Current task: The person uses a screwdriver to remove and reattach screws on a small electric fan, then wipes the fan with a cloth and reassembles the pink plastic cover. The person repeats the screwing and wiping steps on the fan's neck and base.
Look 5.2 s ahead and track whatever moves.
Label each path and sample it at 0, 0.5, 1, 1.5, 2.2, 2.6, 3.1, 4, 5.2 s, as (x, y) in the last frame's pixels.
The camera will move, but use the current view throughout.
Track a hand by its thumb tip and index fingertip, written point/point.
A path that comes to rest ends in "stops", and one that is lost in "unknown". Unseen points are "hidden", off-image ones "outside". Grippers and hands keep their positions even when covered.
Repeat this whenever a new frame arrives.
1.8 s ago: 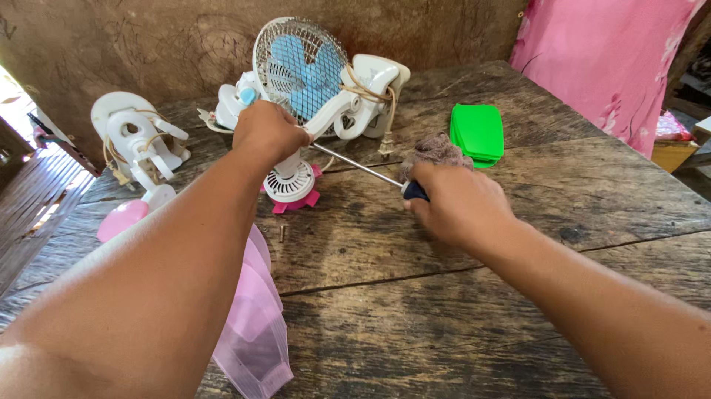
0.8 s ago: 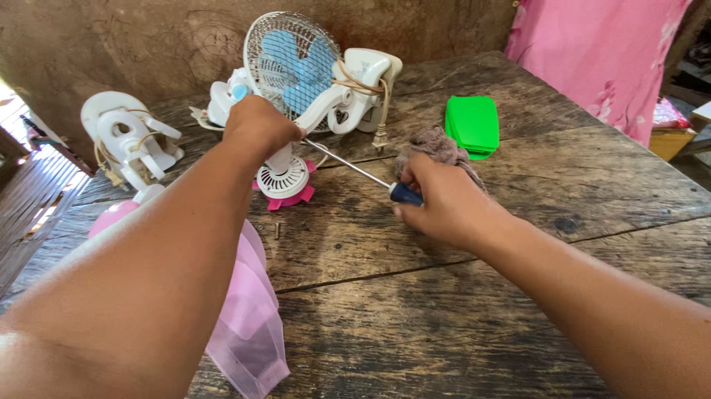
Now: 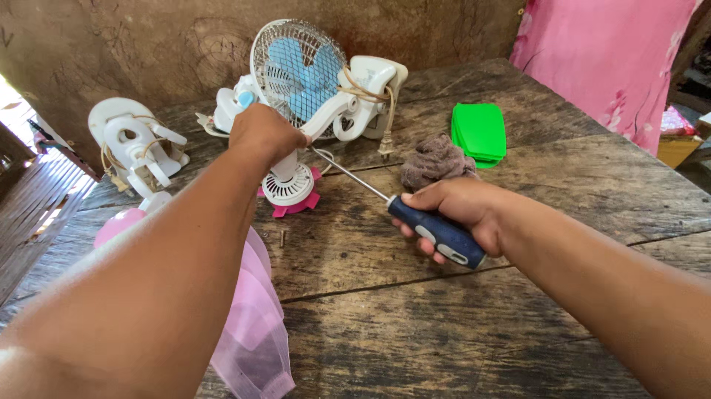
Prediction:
blue-handled screwdriver: (397, 205) (400, 197) (402, 200) (398, 197) (399, 196) (432, 180) (428, 207) (418, 199) (418, 199)
white clip fan with magenta motor cap and hub: (318, 125) (316, 127) (319, 125) (316, 126) (317, 126) (316, 127) (345, 140) (362, 159) (371, 158)
left hand: (307, 145)/(284, 139) (308, 145)/(288, 136) (306, 146)/(290, 134) (302, 144)/(289, 135) (300, 156)/(292, 141) (301, 152)/(292, 134) (322, 158)/(317, 134) (350, 187)/(334, 167) (359, 195)/(347, 156)
right hand: (402, 194)/(401, 217) (407, 212)/(421, 198) (407, 199)/(407, 214) (406, 212)/(415, 196) (406, 200)/(408, 212) (442, 183)/(443, 194) (430, 211)/(440, 189) (365, 176)/(363, 159) (369, 180)/(352, 148)

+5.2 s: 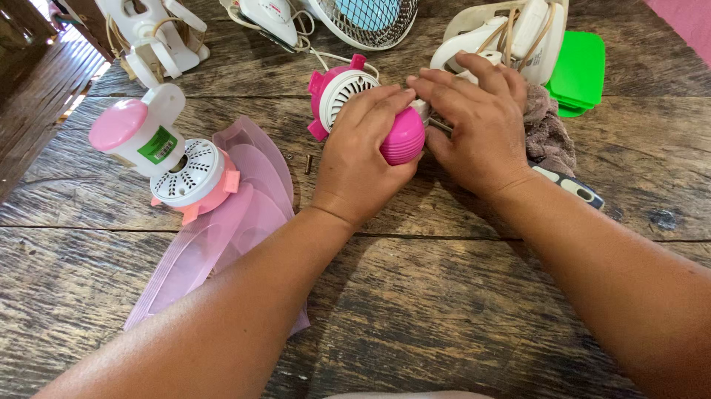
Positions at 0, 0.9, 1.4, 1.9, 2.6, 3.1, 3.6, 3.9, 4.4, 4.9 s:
blue-handled screwdriver: (533, 170) (533, 170) (534, 206) (589, 176) (538, 159) (528, 152) (523, 138) (500, 125) (495, 145) (522, 128)
white clip fan with magenta motor cap and hub: (439, 98) (391, 54) (369, 46) (357, 24) (355, 25) (355, 27) (357, 24) (356, 22) (357, 27) (360, 18)
left hand: (414, 147)/(410, 91) (355, 109)/(335, 44) (330, 93)/(334, 44) (323, 65)/(320, 18) (321, 69)/(319, 21) (320, 74)/(321, 26) (322, 66)/(322, 28) (323, 60)/(324, 25) (327, 54)/(319, 35) (331, 45)/(322, 24)
right hand: (426, 126)/(413, 80) (432, 112)/(429, 56) (506, 216)/(494, 157) (524, 177)/(515, 121) (480, 153)/(466, 106) (478, 159)/(470, 106) (466, 140)/(489, 130) (455, 124)/(474, 144) (466, 160)/(475, 137) (461, 121)/(479, 130)

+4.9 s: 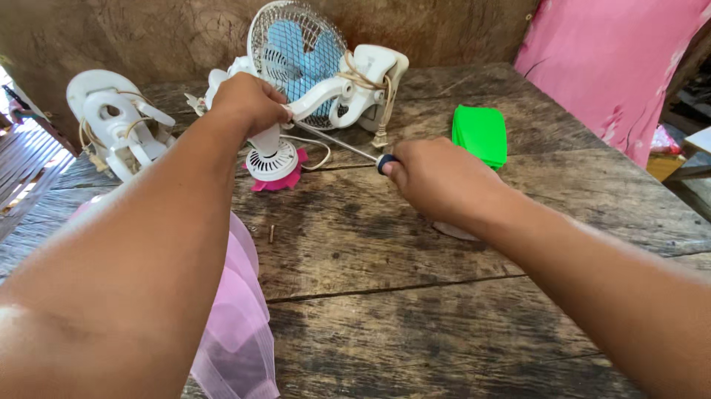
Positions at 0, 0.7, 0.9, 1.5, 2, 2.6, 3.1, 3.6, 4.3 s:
blue-handled screwdriver: (382, 163) (381, 173) (383, 160) (380, 163) (376, 176) (376, 180) (384, 160) (382, 171) (378, 176)
left hand: (289, 121)/(281, 106) (281, 108)/(275, 107) (277, 104)/(275, 109) (283, 108)/(278, 107) (282, 108)/(277, 108) (280, 109)/(278, 111) (278, 107)/(272, 114) (280, 110)/(265, 113) (279, 108)/(272, 110)
right hand: (382, 167)/(398, 173) (394, 199)/(403, 181) (399, 182)/(411, 169) (387, 178)/(397, 177) (385, 172)/(384, 189) (383, 173)/(377, 186) (386, 181)/(409, 163) (378, 183)/(399, 177) (372, 177)/(388, 193)

